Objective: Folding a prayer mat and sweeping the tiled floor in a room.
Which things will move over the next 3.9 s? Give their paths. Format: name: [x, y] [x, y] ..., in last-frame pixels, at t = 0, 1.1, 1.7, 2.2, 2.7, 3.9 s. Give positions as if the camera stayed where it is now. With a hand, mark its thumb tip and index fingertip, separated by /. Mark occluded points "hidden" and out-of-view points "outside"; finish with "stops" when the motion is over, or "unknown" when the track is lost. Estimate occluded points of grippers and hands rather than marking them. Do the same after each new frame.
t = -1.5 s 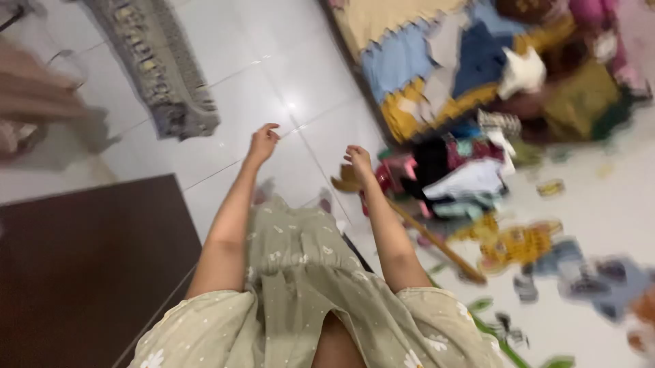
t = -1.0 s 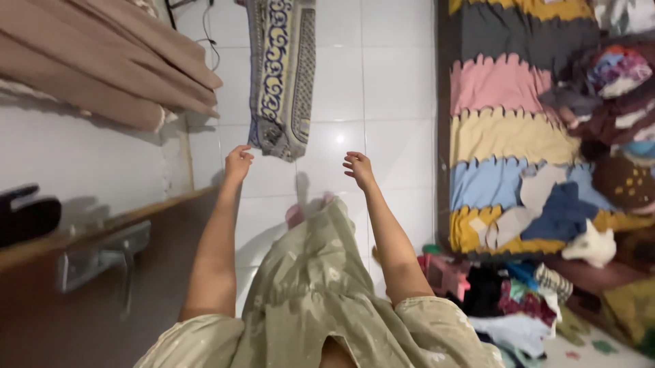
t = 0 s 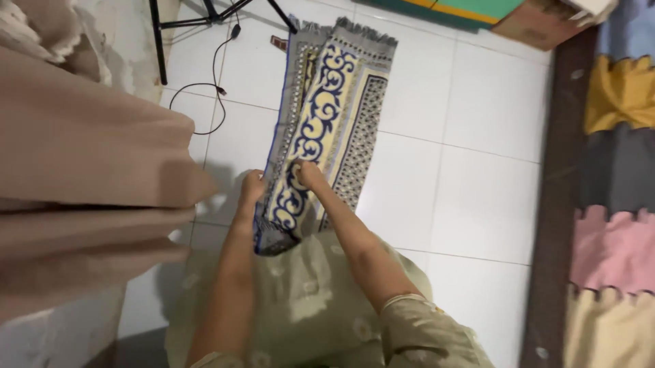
blue and gray patterned prayer mat: [323, 133] [396, 148] outside outside [585, 69] outside
left hand: [268, 170]/[267, 166] [204, 13]/[223, 26] unknown
right hand: [296, 169]/[293, 160] [571, 166]/[574, 165] outside unknown

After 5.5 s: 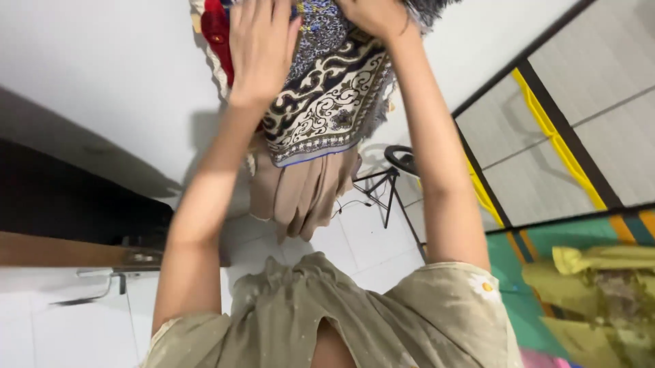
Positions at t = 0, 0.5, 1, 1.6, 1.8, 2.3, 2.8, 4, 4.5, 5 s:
blue and gray patterned prayer mat: [327, 82] [328, 82] [329, 82] [305, 192] stops
wooden-handled broom: hidden hidden hidden outside outside outside outside [282, 340] [293, 267] [230, 284]
dark brown door: [77, 245] [77, 245] [77, 245] [77, 245] [77, 245] [77, 245] [77, 245] [77, 245] [84, 317] outside

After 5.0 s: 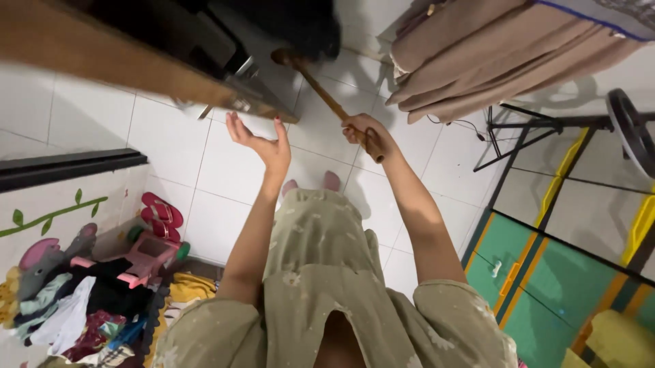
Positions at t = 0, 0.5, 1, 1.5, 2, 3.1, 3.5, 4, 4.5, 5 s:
wooden-handled broom: [330, 102] [302, 97] [241, 60] [266, 73] [245, 31] [257, 34] [302, 102] [295, 164] [260, 136] [282, 113]
dark brown door: [143, 66] [181, 103] [127, 94] stops
left hand: [274, 117]/[237, 116] [236, 142]/[191, 168] [247, 132]/[239, 115] [212, 75]/[201, 62] [193, 41]/[183, 30] [179, 76]/[169, 68] [176, 107]/[171, 99] [193, 154]/[191, 143] [191, 163]/[192, 151] [194, 187]/[206, 183]
right hand: [348, 120]/[351, 125] [305, 112]/[311, 114] [244, 75]/[246, 79] [268, 79]/[269, 77] [247, 18]/[249, 19] [254, 6]/[259, 16] [284, 100]/[289, 100] [290, 185]/[296, 180] [251, 177]/[258, 165] [267, 142]/[268, 140]

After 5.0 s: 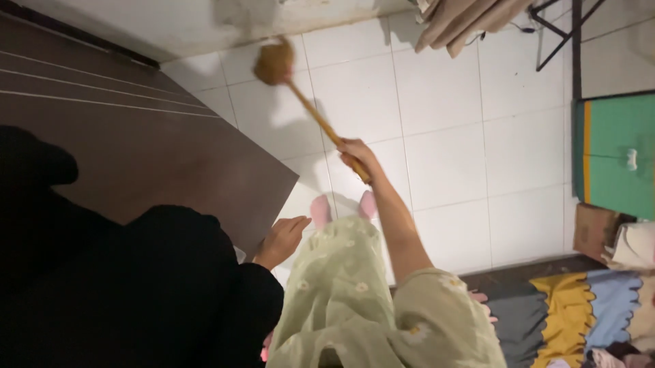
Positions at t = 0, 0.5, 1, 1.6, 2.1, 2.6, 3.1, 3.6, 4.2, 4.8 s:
wooden-handled broom: [317, 118] [349, 159] [405, 152] [409, 104] [446, 141] [539, 153] [520, 105] [632, 114] [590, 157] [582, 97]
dark brown door: [143, 143] [143, 143] [206, 137] [255, 158] [479, 40] stops
left hand: [300, 230]/[310, 218] [307, 228]/[319, 218] [326, 203]/[338, 194] [352, 150]/[362, 143] [382, 152]/[387, 146] [464, 136]/[466, 129] [509, 126]/[509, 120] [564, 136]/[560, 130] [576, 180]/[573, 172] [572, 176]/[570, 169]
right hand: [339, 145]/[336, 144] [380, 200]/[375, 187] [423, 189]/[416, 184] [423, 141]/[415, 140] [465, 190]/[458, 178] [573, 192]/[547, 183] [532, 144]/[521, 140] [646, 156]/[623, 156] [611, 201]/[598, 199] [595, 133]/[591, 146]

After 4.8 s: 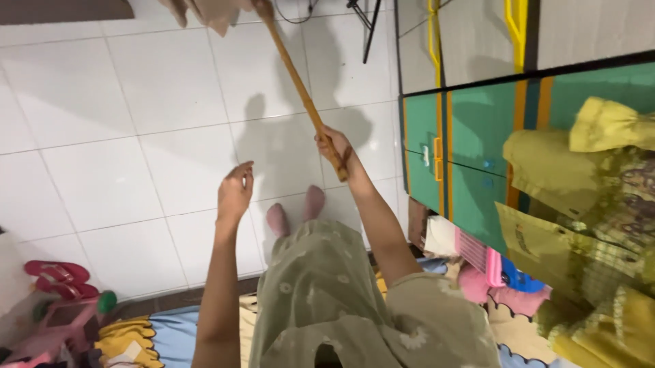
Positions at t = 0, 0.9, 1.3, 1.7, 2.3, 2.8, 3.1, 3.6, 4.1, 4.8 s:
wooden-handled broom: [299, 87] [306, 92] [299, 139] [345, 121] [397, 156] [396, 85] [399, 105] [385, 184] [333, 216] [363, 278]
left hand: [249, 170]/[251, 162] [215, 187]/[217, 177] [220, 173]/[221, 163] [244, 176]/[246, 166] [267, 190]/[270, 182] [279, 182]/[281, 174] [288, 179]/[290, 171] [308, 185]/[312, 177] [265, 234]/[269, 226] [294, 271]/[299, 263]
right hand: [318, 126]/[316, 139] [329, 125]/[326, 124] [321, 173]/[319, 174] [362, 171]/[360, 169] [410, 224]/[400, 225] [400, 112]/[396, 112] [404, 145]/[401, 149] [400, 239]/[398, 228] [341, 275]/[337, 269] [356, 335]/[350, 329]

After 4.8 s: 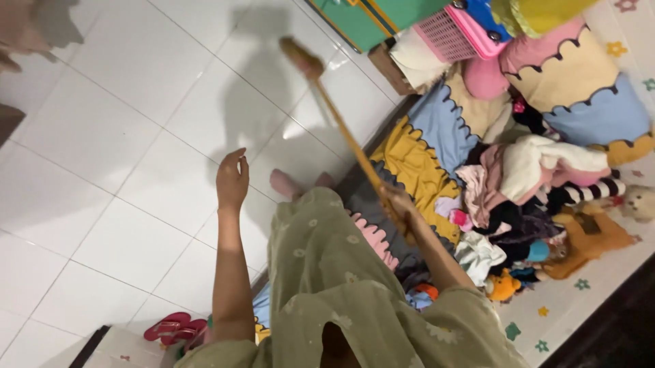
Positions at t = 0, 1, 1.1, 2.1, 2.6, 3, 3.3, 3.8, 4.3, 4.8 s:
wooden-handled broom: [346, 133] [373, 192] [379, 188] [281, 225] [332, 151] [222, 190] [295, 120] [264, 131] [174, 144] outside
left hand: [244, 157]/[244, 148] [295, 199]/[297, 190] [288, 205]/[290, 197] [198, 248]/[198, 238] [215, 222]/[213, 214] [217, 237]/[212, 230] [200, 221]/[196, 213] [156, 218]/[151, 211] [134, 216]/[128, 209] [132, 173]/[125, 167]
right hand: [377, 183]/[371, 183] [401, 224]/[404, 236] [409, 229]/[406, 238] [323, 254]/[336, 256] [342, 188]/[348, 193] [275, 209]/[279, 211] [362, 137]/[371, 135] [298, 175]/[302, 175] [241, 143]/[250, 140] [280, 36]/[278, 31]

